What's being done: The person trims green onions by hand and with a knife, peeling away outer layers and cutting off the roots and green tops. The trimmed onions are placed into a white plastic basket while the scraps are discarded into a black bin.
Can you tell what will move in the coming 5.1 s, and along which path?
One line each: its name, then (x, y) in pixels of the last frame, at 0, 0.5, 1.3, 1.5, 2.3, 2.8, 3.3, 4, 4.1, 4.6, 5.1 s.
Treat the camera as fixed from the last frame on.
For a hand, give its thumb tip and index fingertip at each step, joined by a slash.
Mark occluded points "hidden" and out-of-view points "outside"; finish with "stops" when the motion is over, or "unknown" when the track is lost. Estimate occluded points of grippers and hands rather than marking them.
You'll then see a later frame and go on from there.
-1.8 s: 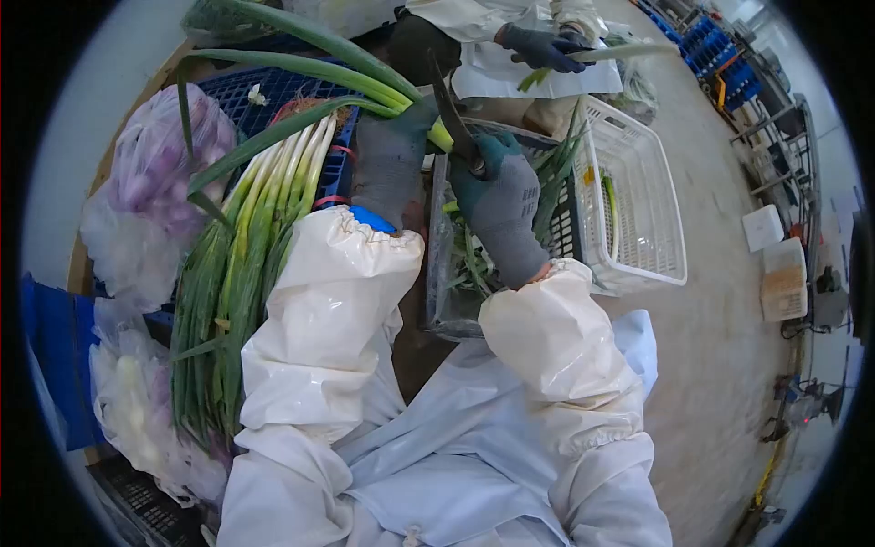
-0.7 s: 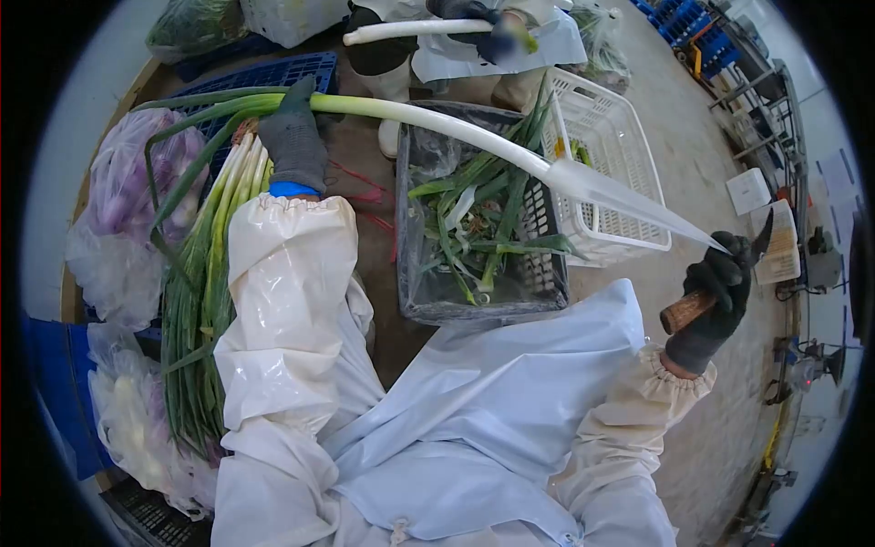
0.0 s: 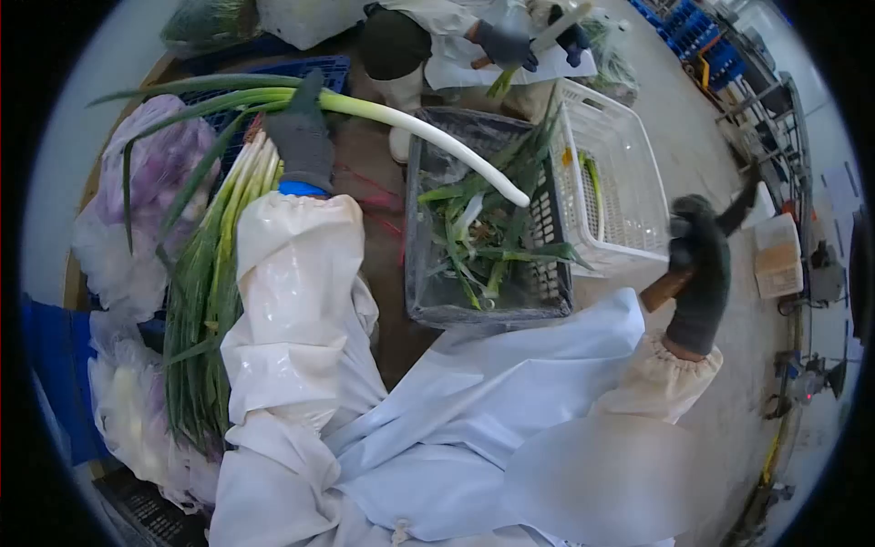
curved knife with wooden handle: (707, 246) (558, 233) (504, 215) (528, 235) (532, 234) (526, 243) (545, 244) (521, 247) (527, 245) (539, 239) (551, 203)
long green onion: (339, 103) (362, 93) (364, 123) (343, 131) (340, 134) (345, 136) (326, 131) (336, 135) (333, 131) (334, 130) (348, 117)
left hand: (324, 94)/(308, 73) (344, 86)/(334, 56) (323, 79)/(342, 82) (289, 65)/(320, 72) (265, 77)/(321, 62) (267, 84)/(345, 53) (240, 85)/(319, 48) (245, 82)/(316, 50) (247, 86)/(316, 55) (254, 82)/(312, 60) (305, 81)/(328, 73)
right hand: (703, 220)/(691, 197) (542, 190)/(533, 199) (489, 225)/(483, 231) (521, 212)/(514, 221) (510, 249)/(500, 243) (508, 262)/(495, 269) (526, 255)/(506, 267) (500, 254)/(498, 255) (501, 250)/(495, 252) (522, 222)/(505, 228) (521, 229)/(528, 208)

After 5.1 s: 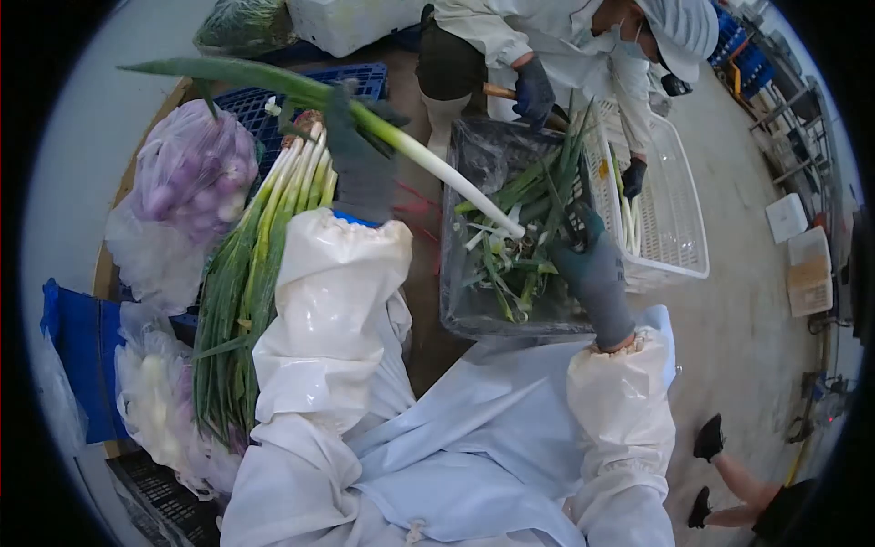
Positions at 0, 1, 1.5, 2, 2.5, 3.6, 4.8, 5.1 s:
curved knife with wooden handle: (585, 219) (506, 106) (510, 98) (536, 94) (595, 177) (551, 164) (599, 168) (630, 207)
long green onion: (383, 130) (485, 138) (472, 133) (484, 137) (475, 132) (498, 144) (524, 187) (546, 184)
left hand: (339, 95)/(361, 87) (487, 159)/(499, 148) (440, 130)/(487, 128) (438, 120)/(506, 160) (482, 130)/(491, 127) (521, 168)/(510, 142) (551, 189)/(531, 156) (567, 189)/(562, 166)
right hand: (554, 245)/(562, 223) (485, 118)/(491, 115) (473, 95)/(476, 101) (496, 84)/(503, 89) (560, 172)/(568, 162) (503, 157)/(509, 135) (556, 167)/(562, 144) (616, 187)/(594, 177)

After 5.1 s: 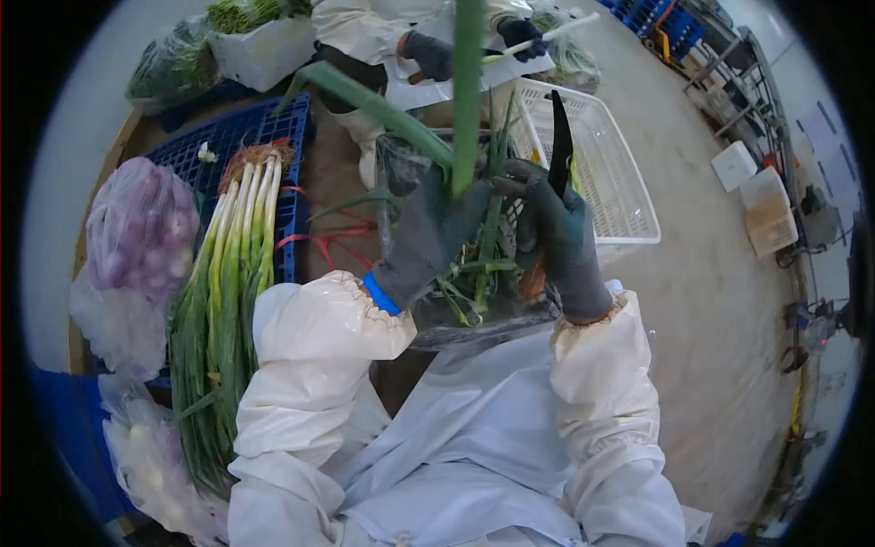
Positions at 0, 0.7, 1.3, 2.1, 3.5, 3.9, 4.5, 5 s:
curved knife with wooden handle: (554, 194) (646, 238) (630, 225) (562, 192) (583, 195) (616, 203) (592, 217) (515, 222)
long green onion: (462, 189) (561, 241) (515, 159) (520, 172) (520, 201) (532, 215) (522, 136) (428, 197)
left hand: (483, 190)/(477, 167) (593, 266)/(585, 220) (522, 169)/(518, 166) (517, 171)/(518, 197) (529, 193)/(533, 198) (542, 222)/(544, 218) (565, 143)/(561, 119) (474, 208)/(481, 187)
right hand: (534, 178)/(512, 171) (661, 198)/(636, 169) (631, 193)/(616, 187) (547, 163)/(532, 172) (561, 181)/(550, 181) (604, 180)/(586, 177) (563, 209)/(553, 196) (502, 215)/(498, 229)

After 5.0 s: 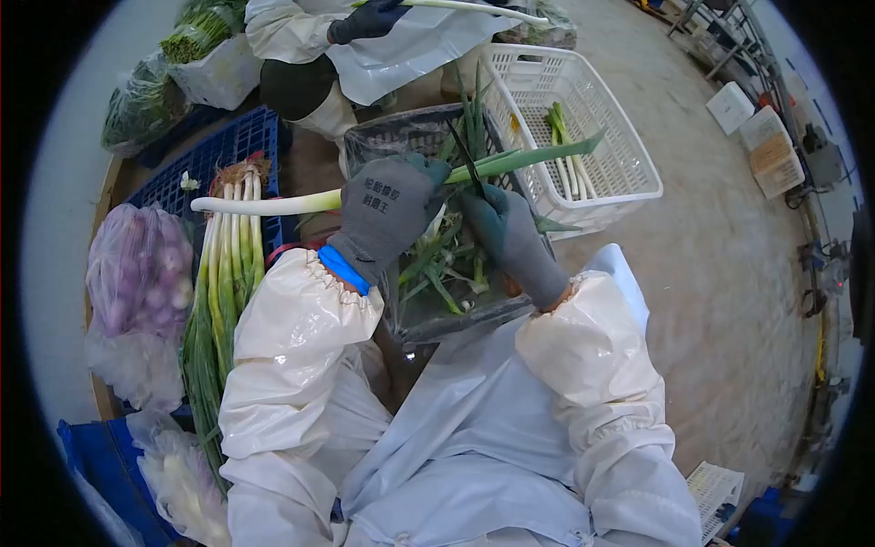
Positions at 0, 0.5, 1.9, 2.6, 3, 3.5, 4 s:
curved knife with wooden handle: (483, 202) (465, 235) (469, 235) (463, 227) (463, 233) (468, 228) (531, 172)
long green onion: (383, 193) (317, 188) (360, 134) (358, 135) (358, 152) (365, 128) (439, 156)
left hand: (435, 194)/(439, 171) (412, 160)/(414, 131) (313, 94)/(330, 91) (319, 105)/(317, 89) (321, 116)/(314, 106) (329, 103)/(347, 99) (454, 161)/(446, 150)
right hand: (466, 197)/(466, 212) (447, 228)/(449, 238) (448, 237)/(451, 222) (450, 239)/(450, 222) (454, 236)/(449, 220) (444, 235)/(447, 214) (490, 172)/(499, 145)

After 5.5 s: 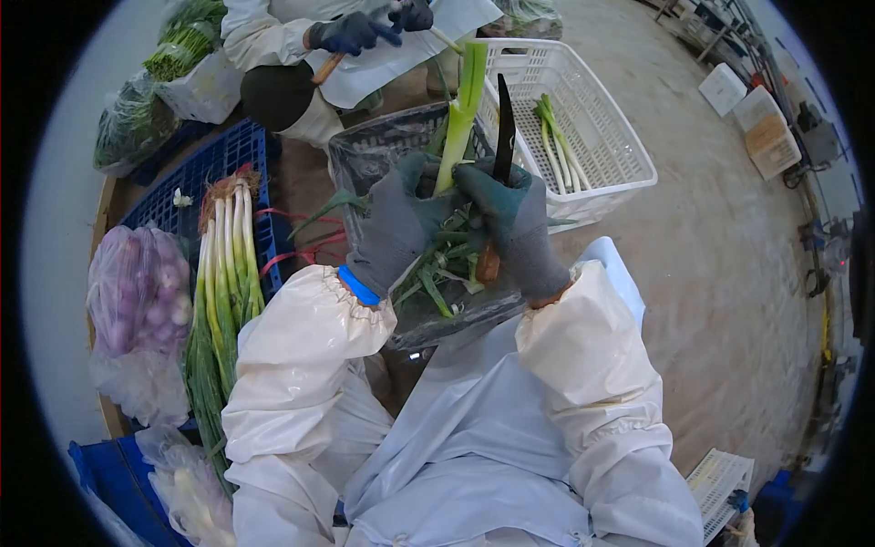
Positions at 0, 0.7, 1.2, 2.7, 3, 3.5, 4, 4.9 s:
curved knife with wooden handle: (499, 178) (510, 175) (518, 185) (512, 180) (451, 230) (440, 238) (661, 183) (653, 201)
long green onion: (443, 185) (447, 191) (433, 212) (422, 193) (389, 166) (354, 160) (569, 90) (606, 142)
left hand: (461, 191)/(447, 174) (453, 176)/(461, 165) (421, 148)/(476, 190) (409, 149)/(446, 180) (385, 129)/(388, 136) (249, 110)/(267, 102) (259, 107)/(280, 112) (294, 103)/(315, 117)
right hand: (468, 172)/(461, 177) (484, 163)/(478, 173) (504, 155)/(493, 167) (487, 162)/(480, 169) (419, 234)/(419, 237) (415, 261)/(414, 247) (636, 190)/(639, 178) (638, 207)/(642, 206)

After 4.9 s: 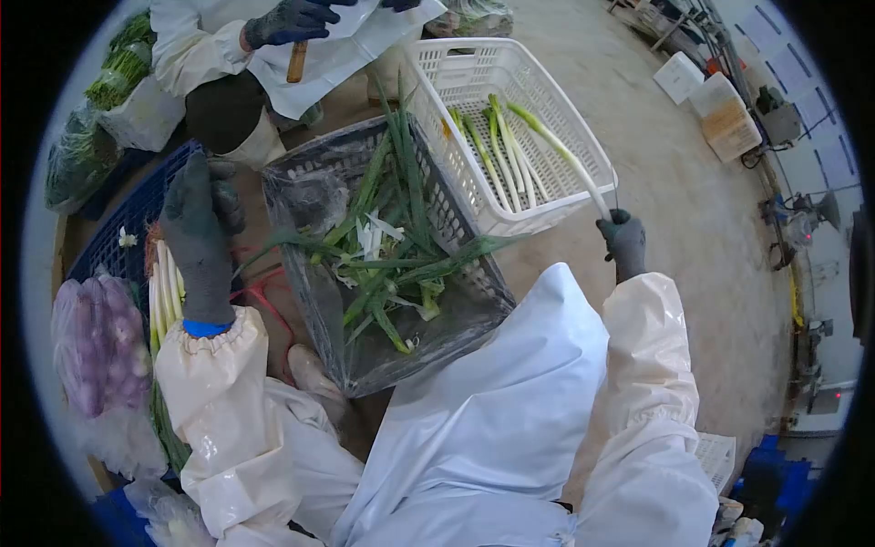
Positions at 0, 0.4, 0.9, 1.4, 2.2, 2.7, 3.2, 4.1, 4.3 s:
curved knife with wooden handle: (617, 213) (597, 143) (502, 214) (415, 307) (387, 305) (385, 309) (383, 308) (377, 317) (382, 310)
long green onion: (565, 152) (544, 101) (451, 173) hidden hidden hidden hidden hidden hidden
green onion with roots: hidden hidden (151, 398) (151, 398) (151, 398) (151, 398) (151, 398) (134, 372) (87, 394)
left hand: (196, 161)/(225, 171) (232, 169)/(239, 164) (187, 149)/(204, 147) (136, 375)/(136, 372) (187, 353)/(171, 351) (168, 366)/(164, 355) (191, 346)/(185, 343) (141, 363)/(125, 350) (97, 376)/(91, 367)
right hand: (600, 221)/(605, 218) (579, 146)/(592, 135) (493, 235)/(481, 213) (405, 313)/(394, 296) (383, 315)/(376, 305) (381, 321)/(374, 307) (380, 328)/(373, 309) (369, 339)/(358, 311) (375, 335)/(380, 318)

